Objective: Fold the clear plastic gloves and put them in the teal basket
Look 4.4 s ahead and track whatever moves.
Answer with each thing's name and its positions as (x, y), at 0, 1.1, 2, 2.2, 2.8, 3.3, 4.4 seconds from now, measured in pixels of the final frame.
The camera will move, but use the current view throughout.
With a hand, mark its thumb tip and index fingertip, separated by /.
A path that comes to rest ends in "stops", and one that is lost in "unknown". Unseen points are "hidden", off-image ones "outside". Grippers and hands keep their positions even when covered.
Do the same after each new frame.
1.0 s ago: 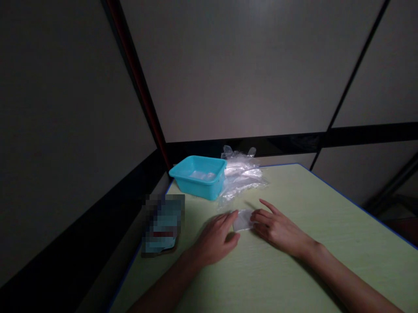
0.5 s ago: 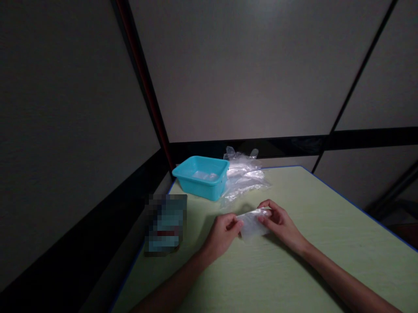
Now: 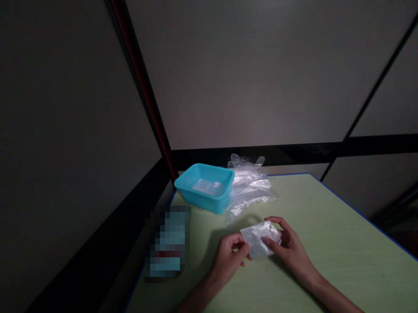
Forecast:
folded clear plastic glove: (260, 239) (209, 182) (207, 195) (208, 197) (212, 199) (212, 199) (213, 188)
teal plastic basket: (206, 187) (207, 191) (210, 193) (211, 193) (212, 193) (211, 193) (206, 186)
left hand: (252, 245)/(252, 250) (205, 199)/(203, 203) (205, 200)/(205, 199) (204, 201)/(205, 199) (205, 200)/(205, 199) (205, 200)/(205, 199) (223, 208)/(221, 216)
right hand: (264, 237)/(267, 222) (212, 170)/(212, 174) (208, 195)/(208, 198) (215, 199)/(214, 204) (222, 197)/(217, 195) (224, 203)/(217, 209) (243, 195)/(238, 190)

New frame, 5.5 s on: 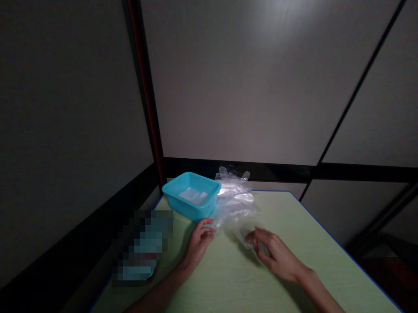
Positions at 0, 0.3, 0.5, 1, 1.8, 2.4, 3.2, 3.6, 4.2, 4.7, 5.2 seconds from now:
clear plastic glove: (239, 230) (253, 266) (252, 277) (255, 299) (256, 306) (253, 303) (261, 302) (258, 302) (250, 295) stops
left hand: (216, 233)/(214, 223) (217, 233)/(216, 226) (216, 231)/(216, 227) (221, 236)/(220, 231) (224, 264)/(228, 266) (219, 236)/(219, 228) outside (240, 299)/(247, 254) (241, 271)/(240, 242) (232, 266)/(236, 240) (234, 268)/(234, 240)
right hand: (260, 252)/(257, 255) (275, 229)/(277, 233) (270, 239)/(273, 239) (265, 246)/(262, 236) (260, 254)/(261, 256) (265, 267)/(256, 253) (265, 235)/(266, 239) (264, 238)/(264, 243) (239, 268)/(238, 241) (233, 276)/(231, 243) (259, 266)/(255, 239)

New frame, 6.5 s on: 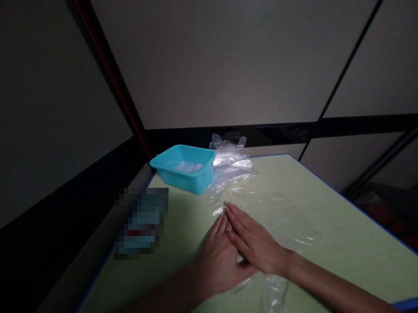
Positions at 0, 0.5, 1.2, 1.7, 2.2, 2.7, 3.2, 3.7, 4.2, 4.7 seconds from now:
left hand: (251, 262)/(244, 215) (260, 269)/(240, 217) outside/(303, 286) outside/(306, 312) outside/(301, 309) outside/(299, 308) (267, 249)/(274, 224) (254, 207)/(255, 189) (255, 221)/(257, 213) (269, 240)/(264, 208)
right hand: (229, 237)/(226, 211) (266, 223)/(260, 200) (276, 217)/(271, 194) (258, 243)/(249, 213) (285, 217)/(278, 196) (311, 260)/(292, 249) (280, 204)/(273, 200) (266, 203)/(264, 195) (281, 207)/(275, 206) (270, 238)/(260, 203)

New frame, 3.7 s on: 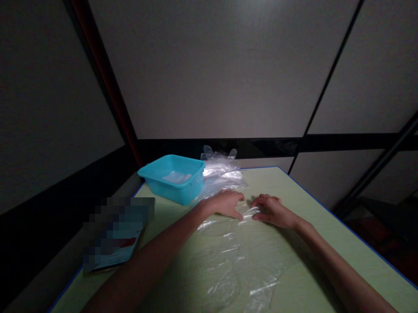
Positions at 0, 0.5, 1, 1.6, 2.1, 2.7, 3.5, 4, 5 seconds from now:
left hand: (241, 221)/(244, 202) (240, 236)/(242, 227) (253, 256)/(250, 221) (253, 262)/(247, 221) (246, 255)/(244, 224) (244, 251)/(245, 221) (224, 252)/(236, 249) (241, 292)/(250, 276) (241, 286)/(246, 277)
right hand: (254, 217)/(252, 209) (268, 221)/(262, 219) (254, 255)/(246, 217) (270, 234)/(268, 207) (253, 247)/(248, 213) (264, 261)/(252, 244) (251, 256)/(249, 262) (273, 286)/(254, 282) outside/(271, 291)

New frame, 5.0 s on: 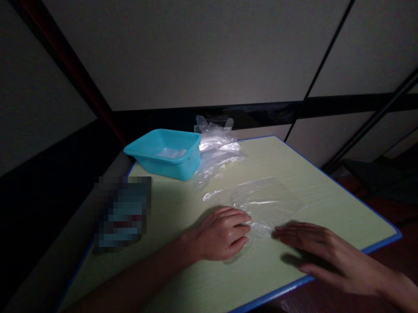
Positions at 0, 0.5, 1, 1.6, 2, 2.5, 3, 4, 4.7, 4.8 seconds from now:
clear plastic glove: (253, 210) (253, 214) (257, 229) (251, 233) (255, 236) (260, 227) (258, 226) (260, 230) (259, 236) (260, 237)
left hand: (248, 240)/(251, 233) (241, 222)/(247, 213) (232, 203)/(237, 188) (240, 202)/(246, 183) (260, 276)/(271, 234) (270, 284)/(280, 243) unknown
right hand: (301, 270)/(275, 240) (301, 234)/(283, 210) outside/(276, 270) (282, 271)/(252, 227) (265, 246)/(247, 207) (240, 207)/(223, 192) (247, 191)/(232, 179) (281, 198)/(255, 182) (318, 311)/(284, 270) (311, 295)/(285, 274)

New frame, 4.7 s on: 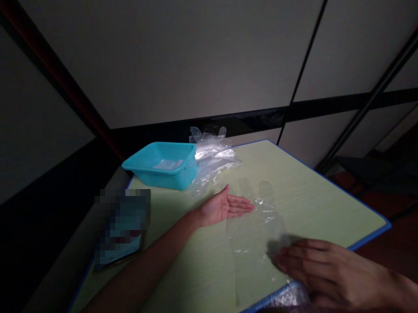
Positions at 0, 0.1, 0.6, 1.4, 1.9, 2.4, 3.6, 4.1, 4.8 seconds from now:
clear plastic glove: (257, 239) (258, 240) (257, 212) (253, 199) (251, 200) (251, 200) (252, 202) (252, 199) (263, 204)
left hand: (229, 185)/(251, 205) (229, 185)/(251, 204) (226, 183)/(251, 204) (237, 193)/(249, 195) (235, 190)/(240, 187) (237, 195)/(230, 183) (255, 222)/(257, 197) (253, 227)/(250, 199) (239, 199)/(240, 203)
right hand: (318, 309)/(282, 270) (311, 293)/(283, 273) (280, 203)/(273, 214) (270, 195)/(269, 202) (268, 196)/(270, 184) (266, 198)/(265, 180) (263, 231)/(255, 200) (276, 223)/(267, 218) (294, 194)/(290, 202)

